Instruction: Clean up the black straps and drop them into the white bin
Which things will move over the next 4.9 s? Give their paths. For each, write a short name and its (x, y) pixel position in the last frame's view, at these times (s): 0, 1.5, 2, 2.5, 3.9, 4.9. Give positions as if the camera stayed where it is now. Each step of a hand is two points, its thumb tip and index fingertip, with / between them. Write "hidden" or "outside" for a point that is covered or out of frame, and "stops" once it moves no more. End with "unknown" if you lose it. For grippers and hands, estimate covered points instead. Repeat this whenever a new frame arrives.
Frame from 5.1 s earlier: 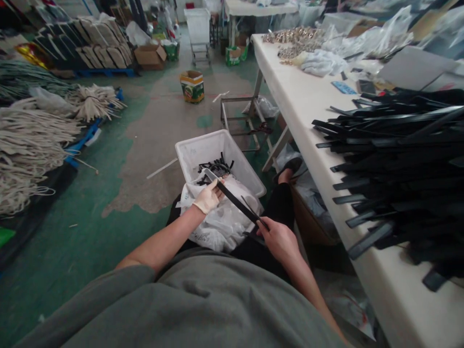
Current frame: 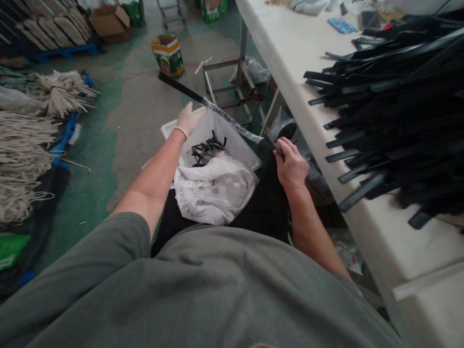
black strap: (273, 141) (265, 155) (249, 158) (256, 176) (234, 175) (236, 172)
translucent plastic sleeve: hidden hidden hidden (208, 115) (221, 156) (224, 161)
left hand: (204, 111)/(200, 111) (223, 192)/(224, 188) (234, 207)/(234, 208) (193, 96)/(199, 104) (226, 165)/(228, 170) (233, 165)/(236, 169)
right hand: (277, 152)/(277, 144) (243, 160)/(243, 164) (232, 162)/(235, 168) (249, 176)/(237, 183) (238, 186)/(235, 168) (241, 181)/(240, 160)

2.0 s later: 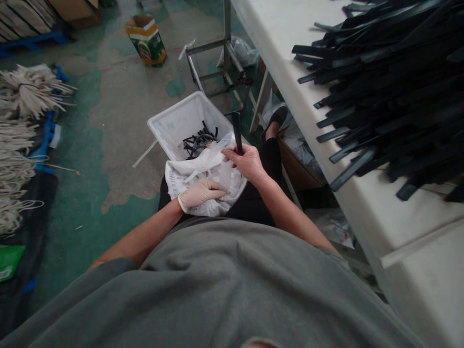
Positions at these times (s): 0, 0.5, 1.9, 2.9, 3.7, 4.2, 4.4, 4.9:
black strap: (239, 143) (248, 162) (225, 163) (226, 159) (225, 164) (224, 169) (232, 164) (234, 212)
translucent plastic sleeve: hidden (191, 99) (210, 144) (213, 149) (209, 155) (213, 161) (210, 157) (228, 204)
left hand: (228, 195)/(228, 196) (170, 78)/(179, 87) (216, 154)/(219, 158) (222, 152)/(227, 156) (225, 159)/(228, 163) (217, 161)/(225, 162) (224, 168)/(235, 174) (198, 145)/(204, 142)
right hand: (222, 150)/(226, 155) (240, 162)/(230, 172) (230, 173)/(225, 155) (232, 168)/(229, 147) (233, 173)/(229, 154) (232, 175)/(220, 174) (228, 167)/(222, 171) (280, 204)/(269, 218)

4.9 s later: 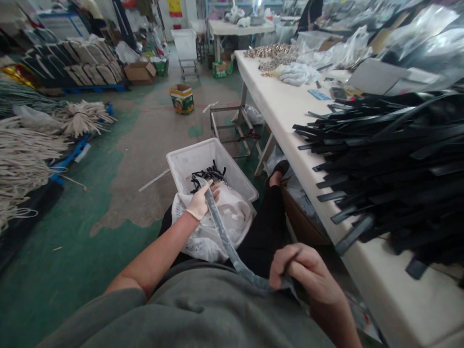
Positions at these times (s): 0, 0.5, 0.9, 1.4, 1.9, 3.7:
black strap: (236, 261) (230, 268) (239, 218) (230, 262) (223, 165) hidden
translucent plastic sleeve: (231, 251) (246, 257) (240, 235) (233, 263) (230, 170) hidden
left hand: (208, 185)/(214, 182) (232, 226)/(238, 224) (243, 224)/(244, 225) (223, 210)/(222, 216) (207, 154)/(200, 154) (223, 211)/(228, 203)
right hand: (284, 262)/(274, 276) (262, 184)/(249, 187) (242, 200)/(229, 203) (289, 219)/(282, 214) (265, 189)/(269, 180) unknown

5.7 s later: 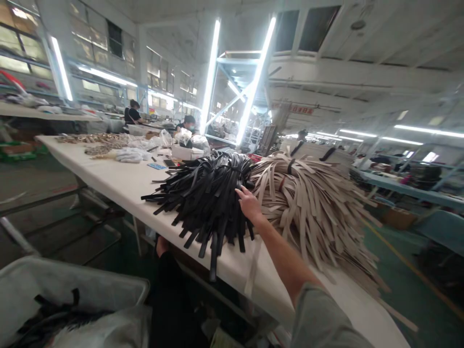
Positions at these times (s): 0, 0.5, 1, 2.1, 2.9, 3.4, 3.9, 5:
black strap: hidden hidden (231, 194) outside outside outside outside outside
right hand: (240, 198)/(235, 190) (231, 193)/(228, 193) (217, 209)/(218, 209) outside outside outside outside outside

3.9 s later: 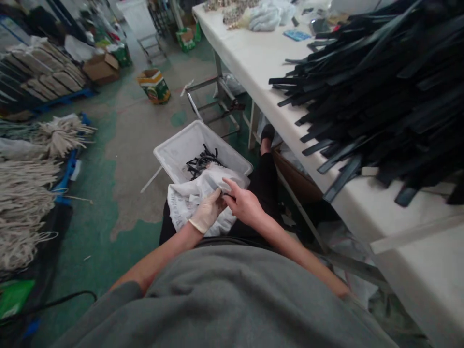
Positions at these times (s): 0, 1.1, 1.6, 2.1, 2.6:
black strap: (223, 194) (223, 200) (217, 200) (221, 190) (220, 214)
translucent plastic sleeve: (212, 182) (199, 182) (201, 185) (201, 183) (210, 207)
left hand: (219, 189)/(222, 190) (210, 185)/(212, 188) (210, 186)/(212, 189) (203, 183)/(208, 184) (198, 186)/(212, 192)
right hand: (228, 201)/(224, 183) (232, 212)/(238, 225) (224, 203)/(230, 213) unknown

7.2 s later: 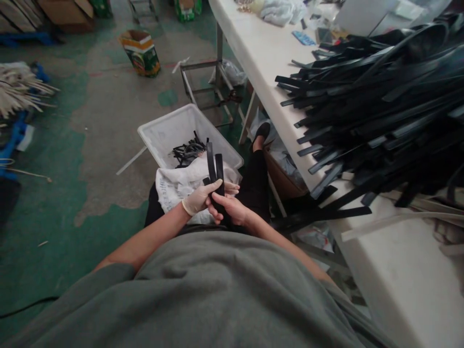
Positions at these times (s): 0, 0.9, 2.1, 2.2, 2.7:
bunch of black straps: (223, 205) (227, 194) (257, 202) (250, 196) (221, 198)
right hand: (211, 192)/(206, 204) (218, 188)/(218, 193) (252, 201)/(249, 207) (244, 194)/(241, 200) (216, 197)/(212, 202)

